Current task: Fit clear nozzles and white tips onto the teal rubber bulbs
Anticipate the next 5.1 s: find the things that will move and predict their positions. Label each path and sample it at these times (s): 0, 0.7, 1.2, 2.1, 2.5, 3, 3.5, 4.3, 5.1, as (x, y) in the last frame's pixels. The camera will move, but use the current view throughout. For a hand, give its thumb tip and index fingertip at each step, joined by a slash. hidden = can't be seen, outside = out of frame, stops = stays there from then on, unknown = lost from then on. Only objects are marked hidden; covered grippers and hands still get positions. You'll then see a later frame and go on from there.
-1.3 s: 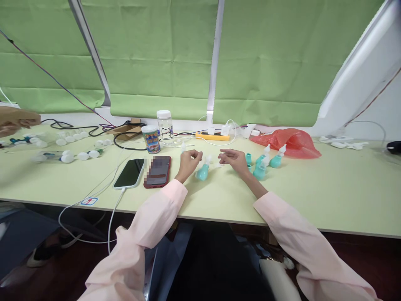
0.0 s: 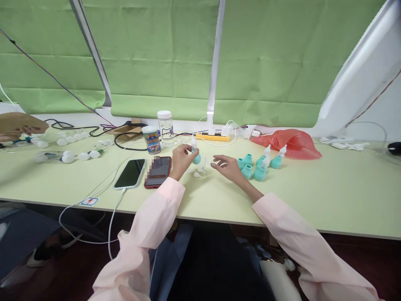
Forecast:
teal rubber bulb: (196, 158) (192, 163) stops
clear nozzle: (194, 146) (191, 152) (193, 154) stops
small white tip: (194, 140) hidden hidden (194, 150) stops
left hand: (197, 150)/(195, 151) (192, 155)/(191, 157) (195, 157)/(192, 158) (206, 173)/(205, 171) (204, 172)/(203, 173) (211, 165)/(212, 167) (212, 164)/(212, 164) stops
right hand: (212, 165)/(212, 157) (213, 170)/(210, 162) (208, 169)/(202, 164) (217, 174)/(215, 171) (218, 175)/(216, 173) (215, 164)/(214, 163) stops

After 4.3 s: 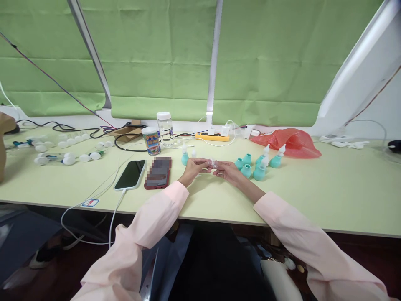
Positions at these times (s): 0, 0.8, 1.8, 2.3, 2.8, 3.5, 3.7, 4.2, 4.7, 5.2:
teal rubber bulb: (239, 163) (239, 163) (239, 163) (239, 163) (239, 163) (239, 163) (239, 163) (239, 163) (230, 160) (221, 158)
clear nozzle: (213, 164) (214, 164) (213, 162) (212, 164) (213, 164) (213, 163) (212, 162) (232, 150) stops
left hand: (211, 163)/(212, 162) (212, 163)/(213, 161) (211, 164)/(211, 163) (211, 163)/(210, 163) (213, 163)/(212, 167) (213, 161)/(216, 166) (215, 163)/(218, 162) (215, 164)/(217, 159) (240, 168)/(243, 162) (221, 154)/(215, 148)
right hand: (214, 163)/(212, 164) (215, 162)/(213, 164) (215, 164)/(214, 163) (215, 163)/(213, 163) (215, 165)/(212, 164) (215, 164)/(211, 165) (215, 164)/(210, 164) (231, 150)/(232, 148) (235, 149)/(238, 145) (232, 149)/(232, 146)

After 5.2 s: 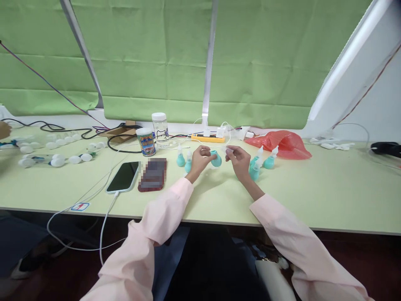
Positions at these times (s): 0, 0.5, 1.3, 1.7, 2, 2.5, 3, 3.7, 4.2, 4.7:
teal rubber bulb: (216, 160) (202, 165) (201, 166) (202, 167) (203, 170) (206, 171) (201, 162) (194, 158) (198, 162) (200, 166)
clear nozzle: (228, 151) (218, 160) (212, 166) (212, 169) (213, 173) (216, 172) (212, 161) (204, 155) (207, 159) (208, 164)
left hand: (217, 156)/(211, 149) (207, 158)/(210, 160) (210, 172)/(208, 167) (211, 174)/(209, 167) (211, 177)/(211, 170) (214, 176)/(213, 169) (211, 165)/(209, 160) (205, 158)/(203, 155) (206, 161)/(204, 160) (210, 166)/(209, 166)
right hand: (228, 151)/(227, 148) (217, 159)/(216, 158) (214, 170)/(213, 165) (214, 170)/(214, 173) (214, 171)/(216, 176) (214, 169)/(217, 173) (220, 153)/(213, 163) (200, 175)/(194, 170) (210, 161)/(207, 159) (215, 162)/(212, 159)

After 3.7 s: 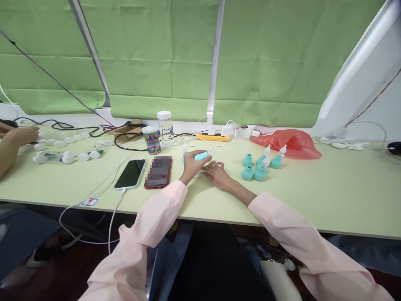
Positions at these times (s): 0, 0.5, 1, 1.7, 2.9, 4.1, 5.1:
teal rubber bulb: (200, 156) (203, 160) (205, 165) (207, 168) (186, 152) (184, 167) (184, 167)
clear nozzle: (210, 153) (213, 158) (213, 163) (214, 165) (190, 146) (184, 156) (184, 156)
small white tip: hidden (216, 157) (219, 160) (219, 163) (191, 139) (184, 150) (184, 150)
left hand: (211, 157)/(208, 153) (212, 160)/(210, 159) (216, 164)/(214, 165) (217, 167)/(215, 164) (192, 149)/(189, 149) (215, 165)/(214, 164) (214, 166)/(215, 165)
right hand: (205, 173)/(198, 168) (216, 160)/(212, 158) (221, 160)/(217, 158) (220, 160)/(217, 161) (220, 170)/(216, 159) (217, 165)/(217, 165) (217, 160)/(218, 160)

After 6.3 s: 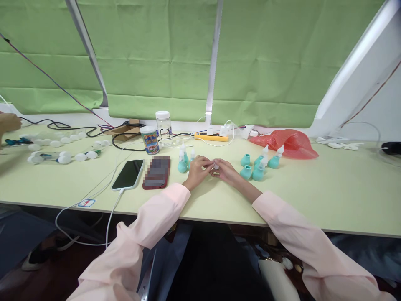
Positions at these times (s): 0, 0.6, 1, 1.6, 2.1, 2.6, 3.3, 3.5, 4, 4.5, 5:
teal rubber bulb: (246, 173) (246, 173) (246, 173) (246, 173) (246, 173) (246, 173) (244, 175) (244, 175) (242, 176) (236, 173) (226, 174)
clear nozzle: (215, 166) (213, 165) (210, 163) (211, 166) (212, 164) (211, 162) (205, 154) (207, 156) (206, 157) (215, 166) (219, 172)
left hand: (214, 164)/(215, 164) (215, 169)/(216, 160) (216, 167)/(214, 161) (216, 168)/(214, 163) (217, 168)/(214, 163) (214, 165)/(210, 161) (208, 156)/(204, 150) (210, 158)/(206, 151) (210, 160)/(207, 151) (219, 169)/(217, 163) (221, 178)/(221, 171)
right hand: (214, 160)/(214, 162) (215, 159)/(211, 162) (214, 161)/(213, 164) (214, 161)/(216, 166) (214, 161)/(216, 165) (217, 159)/(216, 161) (228, 156)/(236, 143) (229, 162)/(230, 155) (232, 170)/(234, 165) (230, 161)/(231, 163) (225, 156)/(226, 159)

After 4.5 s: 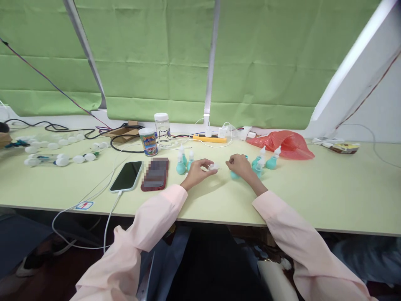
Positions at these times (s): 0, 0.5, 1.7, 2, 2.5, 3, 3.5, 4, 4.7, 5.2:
teal rubber bulb: (234, 174) (224, 175) (222, 163) (224, 162) (223, 164) (221, 166) (222, 170) (224, 175) (225, 160) (225, 160)
clear nozzle: (213, 167) (217, 174) (207, 162) (209, 163) (211, 167) (210, 168) hidden hidden (218, 155) (218, 154)
left hand: (217, 171)/(215, 164) (219, 180)/(219, 172) (212, 165)/(209, 158) (212, 166)/(210, 159) (213, 170)/(212, 163) (209, 170)/(212, 165) (211, 172)/(215, 168) (213, 174)/(217, 170) (204, 160)/(211, 156) (202, 181)/(199, 178)
right hand: (228, 162)/(229, 164) (223, 158)/(224, 160) (221, 167)/(222, 159) (222, 167)/(223, 158) (221, 168)/(221, 162) (219, 171)/(217, 166) (219, 179)/(221, 175) (219, 180)/(224, 179) (215, 163)/(219, 164) (216, 160)/(220, 163)

